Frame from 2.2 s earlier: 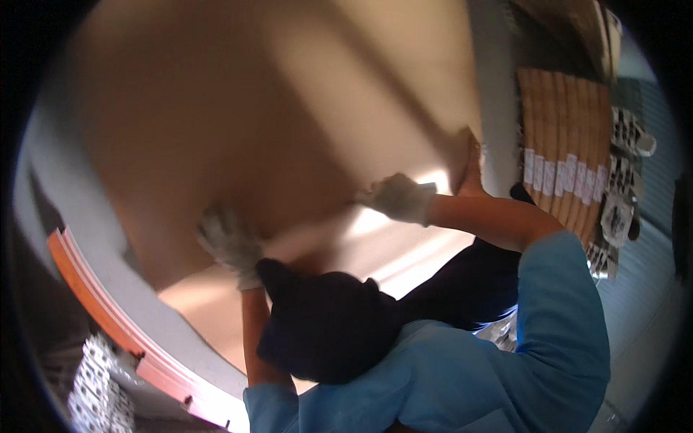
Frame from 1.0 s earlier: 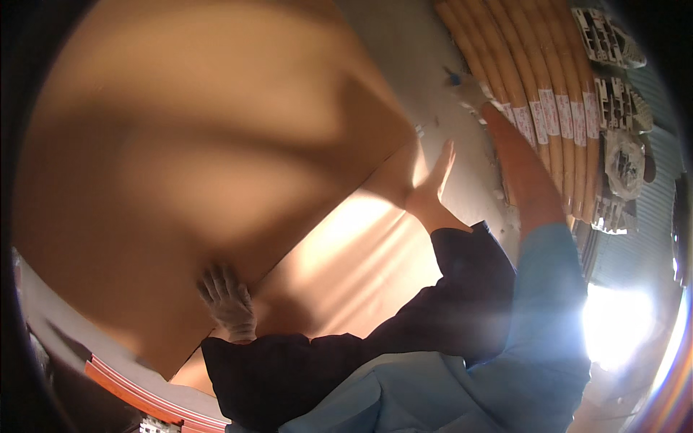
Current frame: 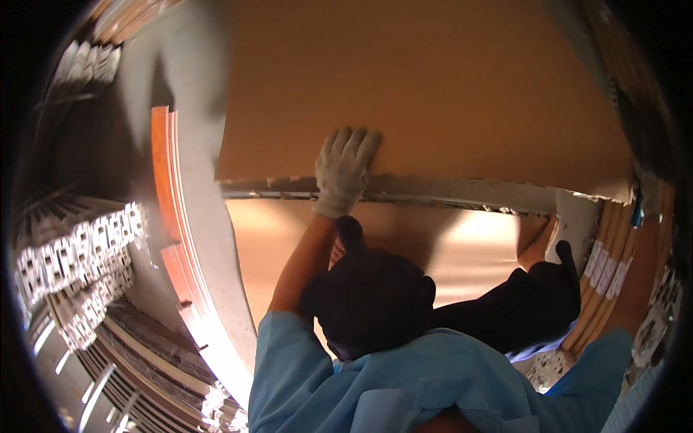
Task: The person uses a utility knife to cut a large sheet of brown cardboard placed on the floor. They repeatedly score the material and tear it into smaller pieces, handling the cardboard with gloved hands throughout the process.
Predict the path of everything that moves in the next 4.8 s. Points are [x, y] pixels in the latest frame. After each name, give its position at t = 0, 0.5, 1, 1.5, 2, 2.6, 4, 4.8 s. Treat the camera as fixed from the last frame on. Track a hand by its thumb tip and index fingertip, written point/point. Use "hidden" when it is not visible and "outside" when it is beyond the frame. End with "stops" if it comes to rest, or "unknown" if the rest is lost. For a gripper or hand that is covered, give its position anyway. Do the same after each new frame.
blue utility knife: [637, 204] [518, 172] [524, 159] [569, 237] hidden hidden outside outside
large brown cardboard sheet: [412, 87] [378, 28] [395, 20] [396, 15] outside hidden outside outside
left hand: [361, 156]/[375, 134] [366, 100]/[371, 93] [389, 77]/[397, 65] [513, 169]/[529, 131] unknown
right hand: [632, 164]/[631, 159] [512, 169]/[510, 158] [566, 109]/[518, 111] [591, 148]/[583, 174] unknown

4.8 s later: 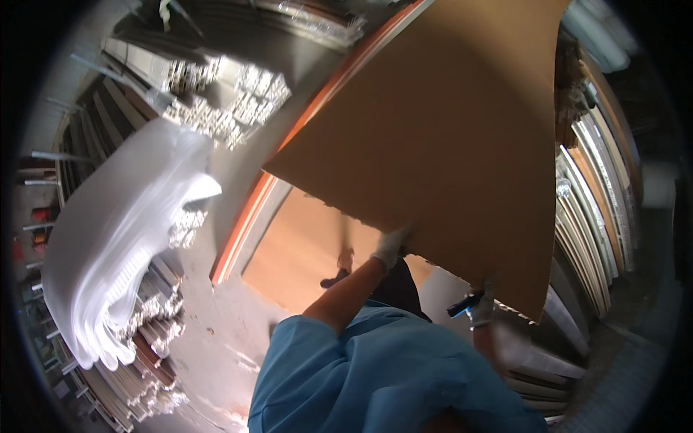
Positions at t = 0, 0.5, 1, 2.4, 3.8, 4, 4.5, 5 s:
blue utility knife: [463, 305] [414, 352] [371, 387] [370, 344] [360, 349] [354, 328] [349, 322] [356, 325]
large brown cardboard sheet: [444, 141] [390, 219] [353, 277] [333, 260] [349, 271] [351, 255] [398, 175] [398, 175]
left hand: [411, 220]/[412, 223] [358, 286]/[357, 285] [323, 332]/[326, 330] [298, 300]/[299, 303] [287, 297]/[287, 301] [286, 297]/[286, 302] [257, 300]/[257, 304] [267, 290]/[266, 292]
right hand: [492, 273]/[485, 278] [436, 327]/[432, 329] [390, 369]/[388, 370] [372, 338]/[365, 342] [355, 343]/[356, 345] [347, 329]/[354, 328] [346, 325]/[351, 322] [350, 324]/[354, 325]

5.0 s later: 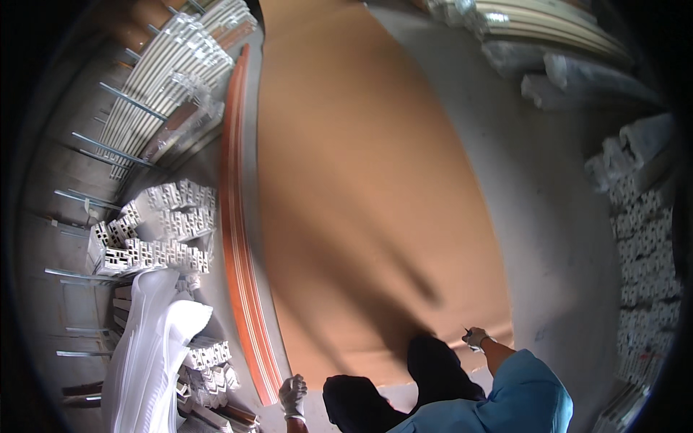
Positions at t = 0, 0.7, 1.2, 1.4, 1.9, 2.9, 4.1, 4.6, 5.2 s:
blue utility knife: [469, 334] [394, 226] [372, 158] [504, 154] outside outside [368, 4] stops
large brown cardboard sheet: [368, 200] [368, 200] [368, 200] [368, 200] [368, 200] [368, 200] [368, 200] [330, 31] [330, 32]
left hand: [297, 377]/[300, 380] [318, 292]/[313, 285] [272, 288]/[269, 286] [223, 252]/[223, 260] [228, 160]/[234, 172] [261, 25]/[262, 29] [344, 25]/[347, 18] stops
right hand: [460, 340]/[467, 337] [379, 234]/[389, 231] [351, 170]/[374, 172] [478, 159]/[500, 167] outside/[335, 0] outside [358, 4]/[363, 6] stops

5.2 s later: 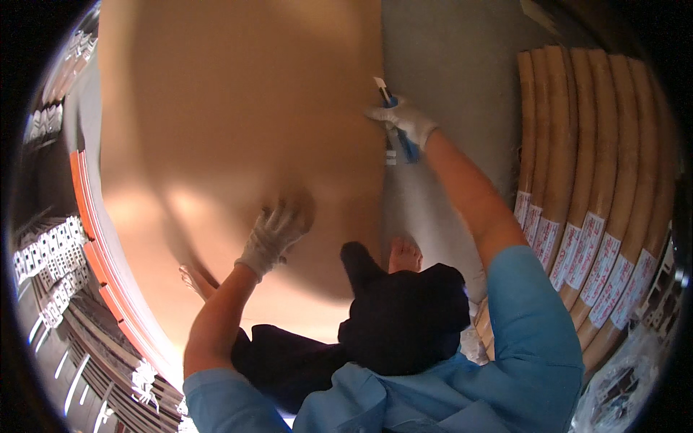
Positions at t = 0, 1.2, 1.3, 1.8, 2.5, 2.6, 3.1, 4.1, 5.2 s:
blue utility knife: [394, 117] [119, 190] [118, 191] [118, 193] [170, 181] [185, 179] [200, 190] [539, 207] [470, 46]
large brown cardboard sheet: [244, 216] [171, 242] stops
large brown cardboard sheet: [244, 65] [244, 65] [244, 65] [244, 65] [244, 65] [244, 65] [244, 65] [244, 65] [171, 75]
left hand: [286, 260]/[306, 225] [122, 193]/[120, 195] [121, 194]/[118, 193] [120, 197]/[119, 193] [114, 199]/[115, 194] [113, 201]/[112, 197] [169, 179]/[164, 166] [165, 183]/[160, 169] [150, 185]/[134, 176]
right hand: [365, 110]/[376, 107] [119, 195]/[123, 187] [118, 195]/[121, 188] [122, 196]/[121, 190] [172, 187]/[174, 181] [188, 186]/[189, 179] [194, 201]/[194, 191] [500, 196]/[507, 186] outside/[448, 12]

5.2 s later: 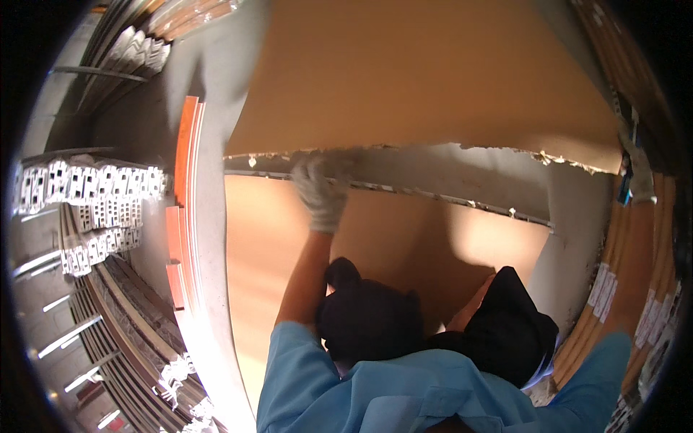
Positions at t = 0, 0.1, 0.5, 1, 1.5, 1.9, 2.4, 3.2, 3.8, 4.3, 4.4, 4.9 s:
blue utility knife: [627, 173] [626, 174] [629, 195] hidden hidden hidden hidden outside outside outside outside outside
large brown cardboard sheet: [417, 76] [416, 70] [436, 64] [435, 40] outside outside hidden outside outside stops
left hand: [345, 171]/[329, 151] [357, 176]/[346, 162] [329, 80]/[362, 92] [272, 220]/[290, 226] outside unknown
right hand: [622, 136]/[622, 150] [623, 138]/[624, 154] [628, 162]/[630, 179] unknown

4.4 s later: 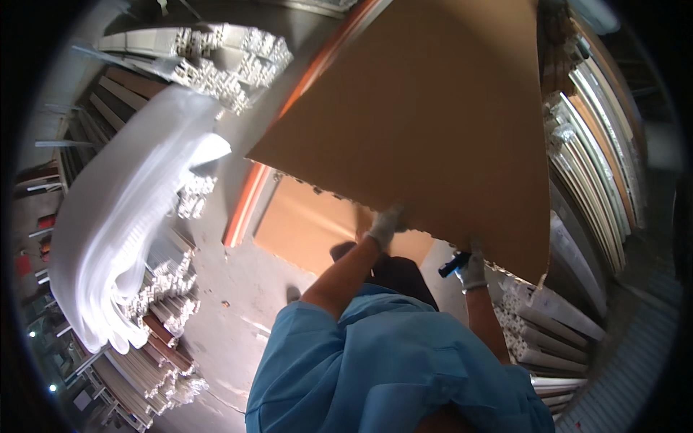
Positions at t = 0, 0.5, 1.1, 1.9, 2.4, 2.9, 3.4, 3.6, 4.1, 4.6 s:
blue utility knife: [454, 264] [411, 312] [367, 326] [389, 314] [383, 310] [379, 314] [405, 307] [403, 302] [400, 303] [375, 284]
large brown cardboard sheet: [433, 124] [394, 214] [348, 241] [341, 218] [342, 221] [354, 226] [355, 230] [355, 231] [357, 231] [363, 211]
left hand: [402, 201]/[404, 202] [358, 253]/[363, 249] [301, 275]/[302, 274] [309, 260]/[310, 262] [303, 258]/[303, 259] [297, 254]/[296, 257] stops
right hand: [473, 234]/[467, 234] [429, 289]/[425, 288] [380, 308]/[380, 310] [389, 307]/[388, 309] [384, 303]/[383, 305] [384, 307]/[383, 308] [401, 304]/[402, 305] [398, 301]/[399, 303] [395, 301]/[401, 303] [372, 283]/[376, 282]

